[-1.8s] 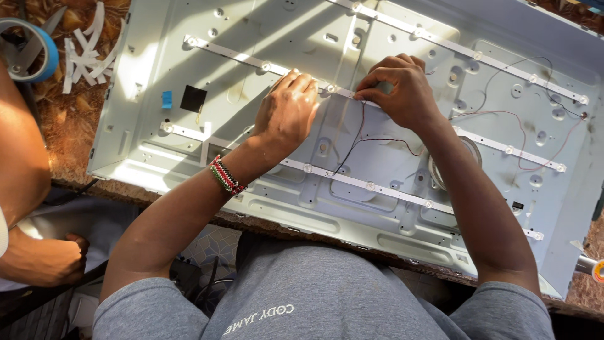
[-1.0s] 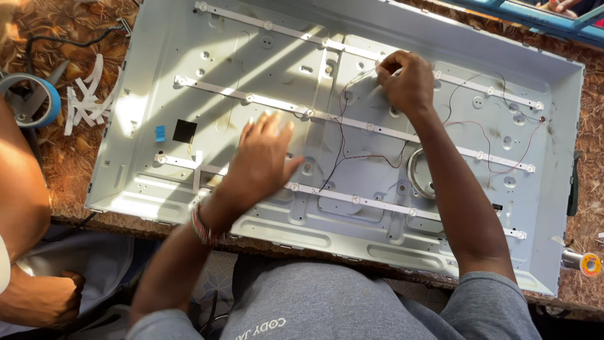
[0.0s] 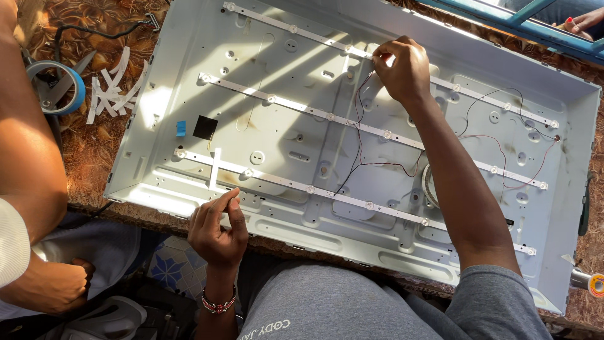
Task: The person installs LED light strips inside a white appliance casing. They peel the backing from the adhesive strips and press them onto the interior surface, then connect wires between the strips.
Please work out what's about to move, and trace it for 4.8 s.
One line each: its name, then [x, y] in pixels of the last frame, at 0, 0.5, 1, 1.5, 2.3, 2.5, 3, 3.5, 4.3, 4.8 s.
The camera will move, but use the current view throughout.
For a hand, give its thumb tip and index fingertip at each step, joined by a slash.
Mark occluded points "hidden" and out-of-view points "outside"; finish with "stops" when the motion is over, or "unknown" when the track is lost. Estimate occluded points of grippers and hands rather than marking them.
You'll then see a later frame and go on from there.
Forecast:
thin, nearly used-up white tape roll: [443, 185] [443, 185] [443, 185] [443, 185] [443, 185] [443, 185] [443, 185] [443, 185] [450, 180] [336, 210]
thin red and black wires: [412, 175] [412, 174] [412, 173] [410, 175] [408, 170] [408, 170] [407, 171] [414, 151] [412, 169] [412, 169]
left hand: [231, 199]/[237, 192] [231, 200]/[238, 193] [230, 200]/[237, 193] [229, 201]/[237, 195] [235, 196]/[241, 192] [236, 196]/[243, 189] [240, 195]/[245, 190] [245, 195]/[249, 191] [253, 195]/[257, 192] [344, 261]/[340, 232]
right hand: [377, 57]/[375, 58] [385, 54]/[382, 65] [375, 56]/[375, 58] [368, 58]/[366, 54] [506, 80]/[500, 77] [550, 124]/[551, 119] [450, 142]/[446, 134] [476, 125]/[474, 124] [452, 211]/[456, 194] [340, 258]/[334, 241]

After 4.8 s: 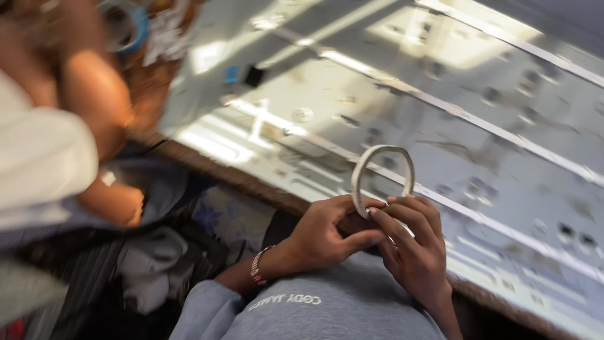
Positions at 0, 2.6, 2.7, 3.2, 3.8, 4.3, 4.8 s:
thin, nearly used-up white tape roll: [383, 180] hidden hidden [186, 43] stops
cream masking tape roll: hidden outside outside [549, 239] [480, 201] [481, 216] [465, 228]
right hand: [377, 232]/[374, 214] outside outside [482, 258]/[486, 243] [485, 230]/[500, 226] [486, 239]/[486, 235] [454, 250]/[456, 225]

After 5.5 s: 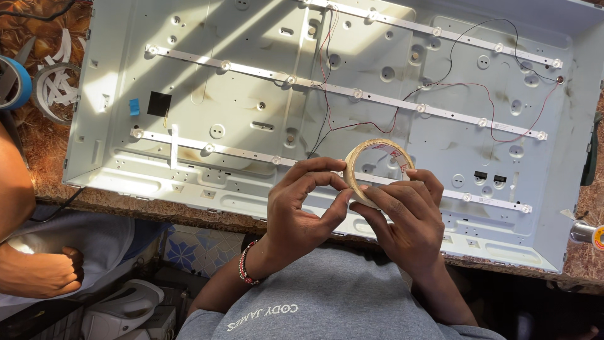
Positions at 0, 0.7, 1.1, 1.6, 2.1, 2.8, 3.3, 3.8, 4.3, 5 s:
cream masking tape roll: [379, 173] [381, 171] [375, 176] [446, 156] stops
thin red and black wires: [390, 130] [390, 130] [390, 130] [390, 130] [390, 130] [390, 130] [363, 116] [357, 111] [360, 119] [361, 121]
small piece of masking tape: hidden hidden [334, 190] [315, 177] [353, 194] [365, 109] [366, 97] [361, 89] stops
left hand: [350, 191]/[344, 187] [351, 191]/[346, 186] [336, 188]/[335, 183] [317, 185]/[316, 176] [353, 214]/[352, 186] [357, 197]/[334, 151] [354, 184]/[330, 140] [349, 172]/[333, 131] [352, 175]/[335, 133] [352, 175]/[337, 133]
right hand: [353, 201]/[363, 188] [351, 197]/[359, 183] [345, 197]/[347, 185] [421, 169]/[431, 156] [361, 198]/[363, 187] [371, 130]/[375, 104] [362, 116]/[377, 94] [357, 114]/[370, 88] [363, 123]/[369, 93] [364, 122]/[373, 88]

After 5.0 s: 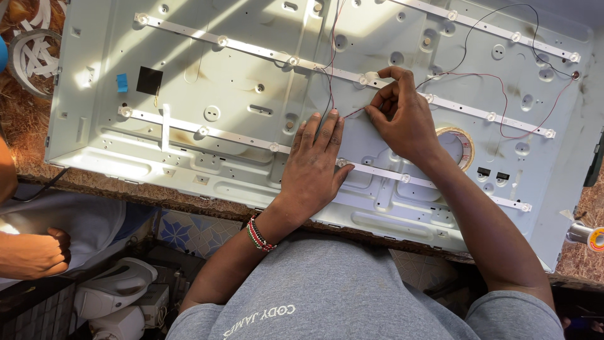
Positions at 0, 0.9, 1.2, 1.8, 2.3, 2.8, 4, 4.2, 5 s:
thin red and black wires: [366, 109] [391, 111] [401, 114] [409, 96] [406, 97] [401, 117] [393, 108] [396, 108] [404, 103]
small piece of masking tape: [371, 76] [393, 86] [446, 31] [471, 29] [489, 24] [496, 12] hidden hidden hidden
right hand: [370, 111]/[382, 75] [388, 113]/[394, 88] [429, 82]/[452, 39] [463, 73]/[480, 34] [463, 78]/[492, 33] [458, 73]/[493, 23] [353, 114]/[356, 103] [354, 115]/[358, 106] [366, 128]/[354, 108]

